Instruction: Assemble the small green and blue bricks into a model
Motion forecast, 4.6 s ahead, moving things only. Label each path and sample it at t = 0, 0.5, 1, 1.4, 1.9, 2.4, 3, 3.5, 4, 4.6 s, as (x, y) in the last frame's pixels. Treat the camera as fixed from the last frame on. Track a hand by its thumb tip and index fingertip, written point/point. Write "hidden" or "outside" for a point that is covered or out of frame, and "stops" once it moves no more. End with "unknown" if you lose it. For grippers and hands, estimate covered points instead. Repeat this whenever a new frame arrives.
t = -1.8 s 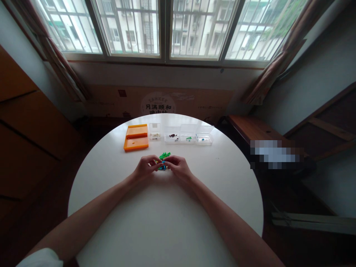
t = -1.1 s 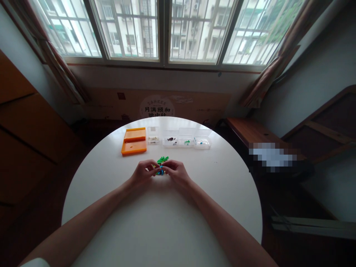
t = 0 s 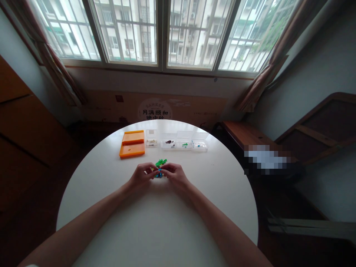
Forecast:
small blue brick: (160, 171) (168, 162) (197, 142) (198, 142) (199, 142) (197, 144) stops
right hand: (161, 171)/(159, 169) (168, 163)/(167, 161) (196, 143)/(199, 142) (197, 142)/(199, 143) (197, 142)/(200, 143) (201, 140)/(201, 145) (206, 147)/(203, 148) (207, 149)/(198, 148) (186, 151)/(183, 149) (172, 164)/(168, 161)

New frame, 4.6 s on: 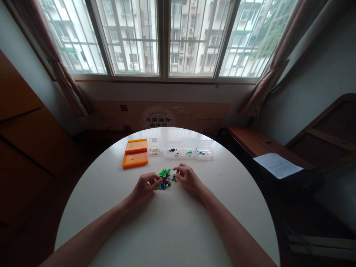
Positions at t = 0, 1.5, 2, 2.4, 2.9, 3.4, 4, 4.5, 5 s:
right hand: (177, 174)/(172, 171) (165, 183)/(163, 181) stops

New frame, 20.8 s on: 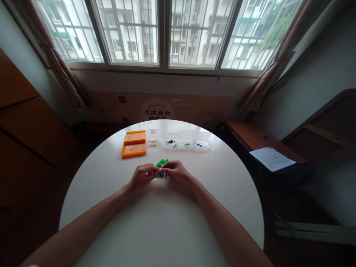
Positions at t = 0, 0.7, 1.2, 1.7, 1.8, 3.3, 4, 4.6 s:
small dark red-brown brick: (161, 169) (161, 169) (160, 169) (161, 169) (161, 169) (161, 152) hidden hidden
tiny tan brick: (159, 170) (159, 170) (159, 170) (160, 170) (160, 170) (154, 162) stops
left hand: (159, 172)/(160, 172) (159, 172)/(160, 172) (159, 172)/(160, 172) (159, 171)/(160, 171) (159, 172)/(160, 172) (155, 163)/(154, 167) (154, 163)/(153, 169) (154, 165)/(153, 171)
right hand: (162, 171)/(160, 170) (161, 171)/(160, 170) (161, 171)/(159, 170) (161, 171)/(160, 170) (161, 171)/(160, 170) (161, 148)/(162, 148) (166, 143)/(167, 142) (172, 162)/(169, 160)

